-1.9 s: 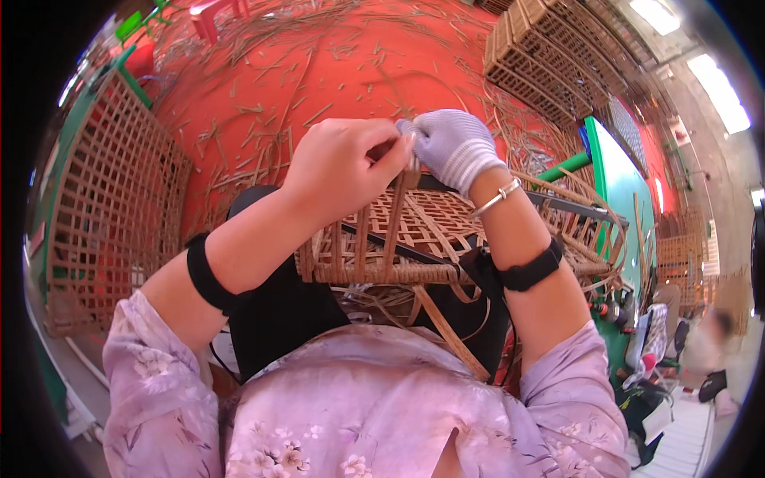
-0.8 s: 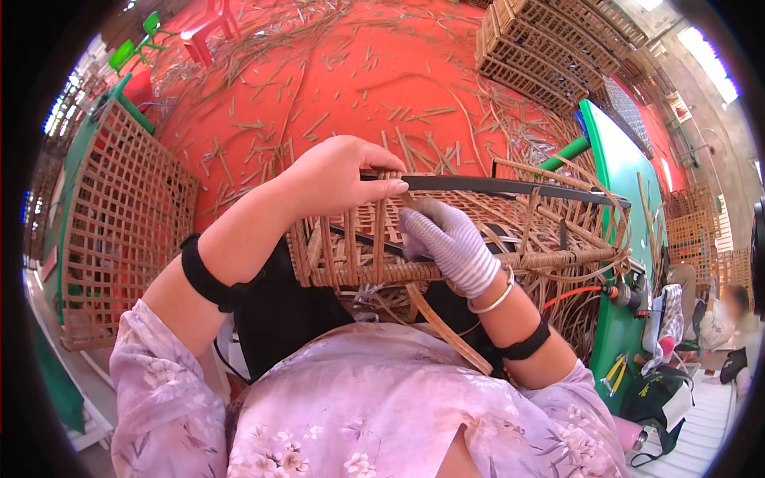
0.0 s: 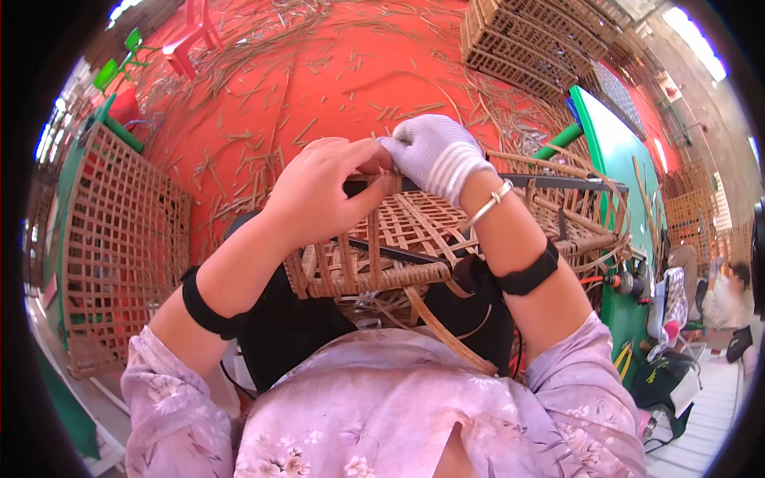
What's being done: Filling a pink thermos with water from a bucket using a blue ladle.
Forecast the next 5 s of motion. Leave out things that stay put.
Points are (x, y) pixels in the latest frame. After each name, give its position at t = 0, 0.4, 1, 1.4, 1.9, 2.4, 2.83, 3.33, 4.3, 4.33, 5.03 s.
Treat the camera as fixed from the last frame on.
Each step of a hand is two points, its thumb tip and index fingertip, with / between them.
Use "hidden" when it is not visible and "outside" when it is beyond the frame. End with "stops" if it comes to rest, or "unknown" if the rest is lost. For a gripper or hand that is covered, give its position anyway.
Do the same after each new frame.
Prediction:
woven wicker basket with black metal rim: (440, 233) (443, 230) (485, 233) (486, 229) (495, 230) (474, 232) (505, 228) (493, 229) (450, 236) (450, 237) (425, 239)
gray pneumatic nail gun: (633, 282) (633, 282) (633, 282) (633, 282) (633, 282) (633, 282) (633, 282) (633, 282) (634, 310) (637, 310) (501, 260)
left hand: (378, 185)/(380, 167) (395, 197)/(388, 172) (402, 196)/(396, 187) (400, 206)/(414, 176) (389, 205)/(397, 179) (420, 165)/(386, 188) (400, 151)/(364, 176) (396, 152)/(362, 180) (430, 163)/(388, 188) (429, 162)/(389, 188) (428, 163)/(401, 196)
right hand: (378, 135)/(406, 148) (379, 161)/(397, 166) (409, 211)/(420, 202) (409, 206)/(395, 221) (412, 210)/(397, 218) (559, 242)/(544, 240) (639, 295)/(631, 293) (647, 314)/(634, 311) (651, 296)/(648, 305) (651, 298)/(648, 306) (529, 301)/(540, 271)

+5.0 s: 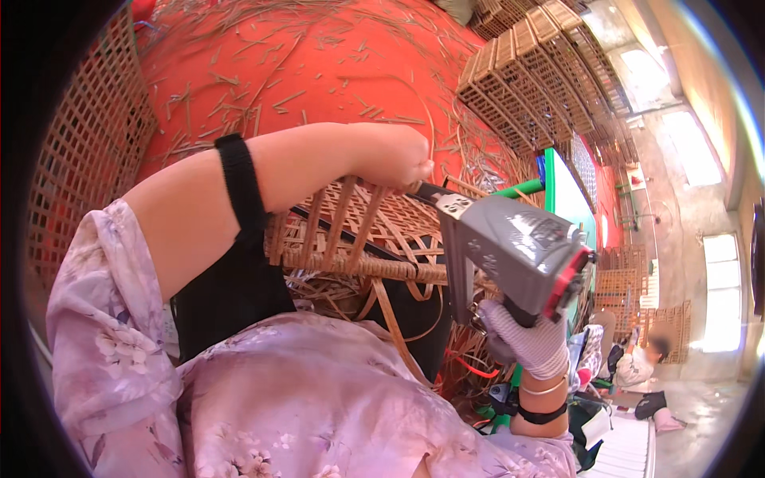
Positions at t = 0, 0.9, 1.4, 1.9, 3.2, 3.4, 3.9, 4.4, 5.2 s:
woven wicker basket with black metal rim: (400, 233) (400, 232) (442, 240) (459, 239) (437, 240) (443, 238) (423, 232) (423, 235) (446, 247)
gray pneumatic nail gun: (508, 257) (486, 245) (587, 312) (557, 345) (560, 336) stops
yellow-handled cutting pliers: (531, 393) (531, 393) (531, 393) (531, 393) (577, 363) (550, 296) (452, 216) (454, 212) (539, 392)
left hand: (428, 167)/(391, 187) (428, 174)/(389, 179) (424, 169)/(380, 177) (402, 154)/(359, 161) (442, 137)/(429, 148) (440, 145)/(436, 158) (437, 152)/(432, 173) (436, 148)/(429, 171) (432, 166)/(422, 160)
right hand: (488, 309)/(500, 287) (462, 289)/(473, 256) (568, 317)/(563, 318) (562, 342)/(555, 344) (562, 354)/(567, 355) (536, 298)/(558, 285) (470, 246)/(491, 211) (465, 234)/(485, 213) (530, 389)/(541, 404)

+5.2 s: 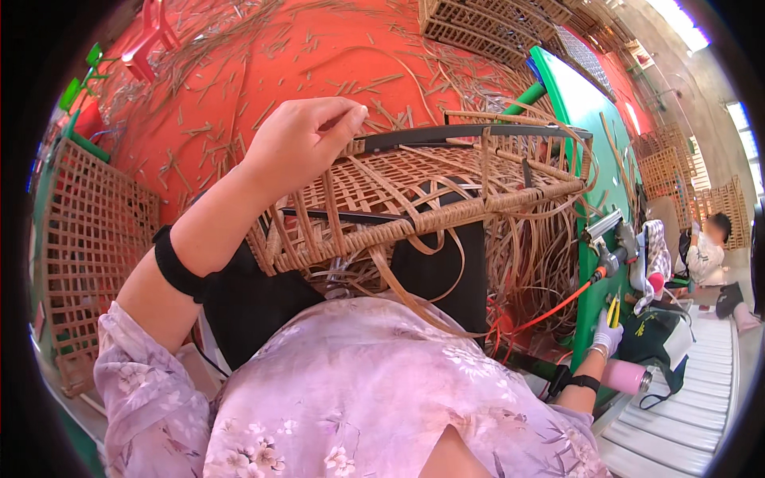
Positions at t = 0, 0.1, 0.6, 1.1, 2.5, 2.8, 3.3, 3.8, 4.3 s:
woven wicker basket with black metal rim: (424, 189) (423, 188) (420, 178) (386, 141) (394, 106) (442, 84) (476, 90) (490, 95) (482, 95)
left hand: (363, 115)/(359, 114) (360, 120)/(354, 112) (335, 139)/(320, 119) (267, 69)/(258, 74) (196, 82)/(179, 71) (232, 165)/(225, 144) (233, 192)/(229, 186) (224, 180)/(223, 179) (226, 174)/(225, 175)
right hand: (603, 310)/(619, 324) (604, 303)/(625, 313) (514, 207)/(510, 181) (496, 195)/(495, 173) (496, 152)/(529, 154) (518, 78)/(542, 97) (566, 86)/(574, 95) (565, 171)/(599, 150) (653, 357)/(655, 376)

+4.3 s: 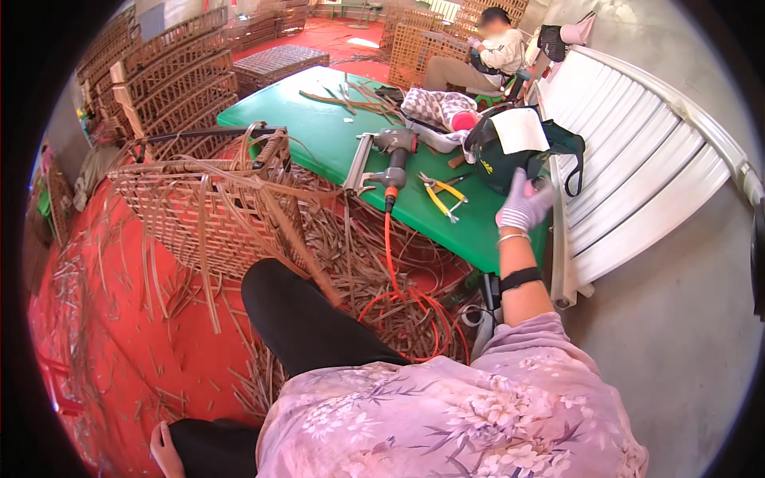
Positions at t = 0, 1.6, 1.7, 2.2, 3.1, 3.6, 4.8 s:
pink thermos: (540, 197) (540, 197) (540, 197) (540, 197) (525, 212) (461, 203) (152, 325)
left hand: (161, 424)/(164, 424) (209, 321)/(201, 324) (199, 322)/(192, 326) (182, 328)/(178, 338) unknown
right hand: (514, 169)/(540, 173) (215, 329)/(209, 319) (215, 351)/(208, 338) (274, 323)/(247, 279) (517, 193)/(558, 206) (414, 222)/(486, 158) (172, 348)/(156, 315)

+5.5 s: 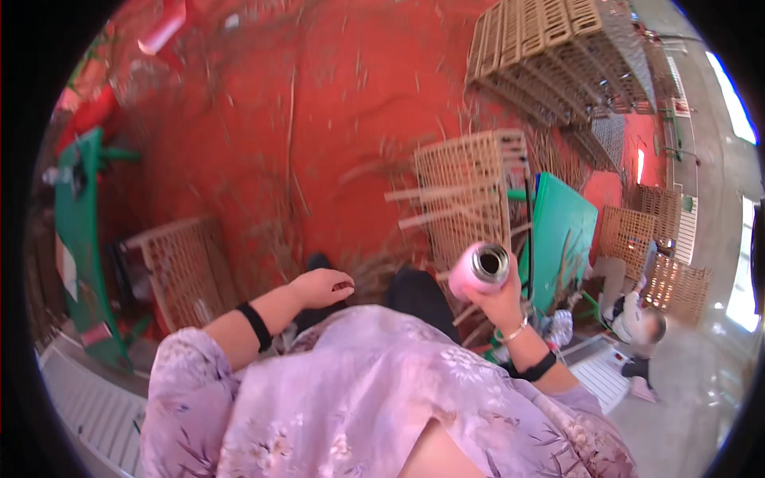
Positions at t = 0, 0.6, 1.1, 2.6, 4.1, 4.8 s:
pink thermos: (479, 271) (509, 67) (568, 89) (661, 186) (666, 149) (673, 132)
left hand: (348, 292)/(349, 288) (245, 146)/(240, 157) outside/(319, 5) (665, 186)/(663, 185) (664, 153)/(662, 143) (673, 139)/(670, 131)
right hand: (460, 287)/(492, 245) (486, 74)/(515, 63) (558, 75)/(581, 95) (608, 217)/(602, 227) (706, 200)/(710, 199) (701, 165)/(702, 164)

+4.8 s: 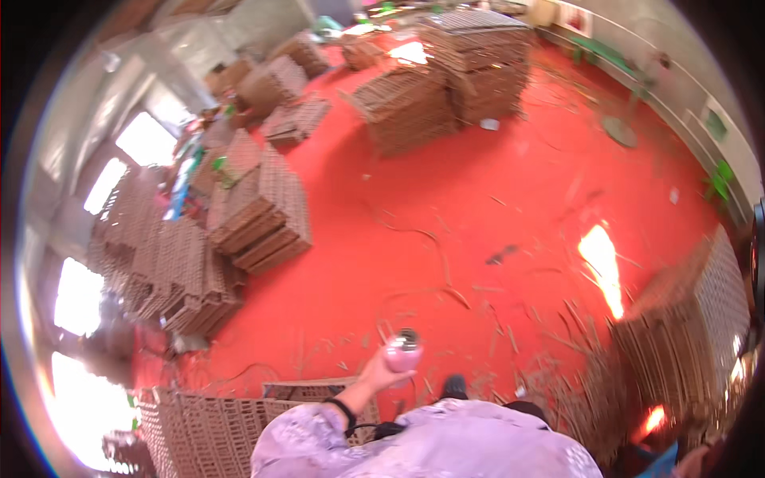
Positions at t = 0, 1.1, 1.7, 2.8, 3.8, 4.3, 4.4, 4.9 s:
pink thermos: (402, 354) (519, 100) (551, 57) (520, 27) (460, 2) outside outside outside
left hand: (416, 376)/(406, 348) (528, 105)/(520, 103) (557, 59)/(551, 59) (524, 26)/(520, 29) (465, 2)/(459, 3) outside outside outside
right hand: (607, 403)/(633, 361) (623, 58)/(625, 51) (622, 123)/(625, 127) (569, 38)/(571, 40) (492, 20)/(494, 22) (463, 13)/(465, 14) (465, 12)/(467, 14) (421, 3)/(421, 4)

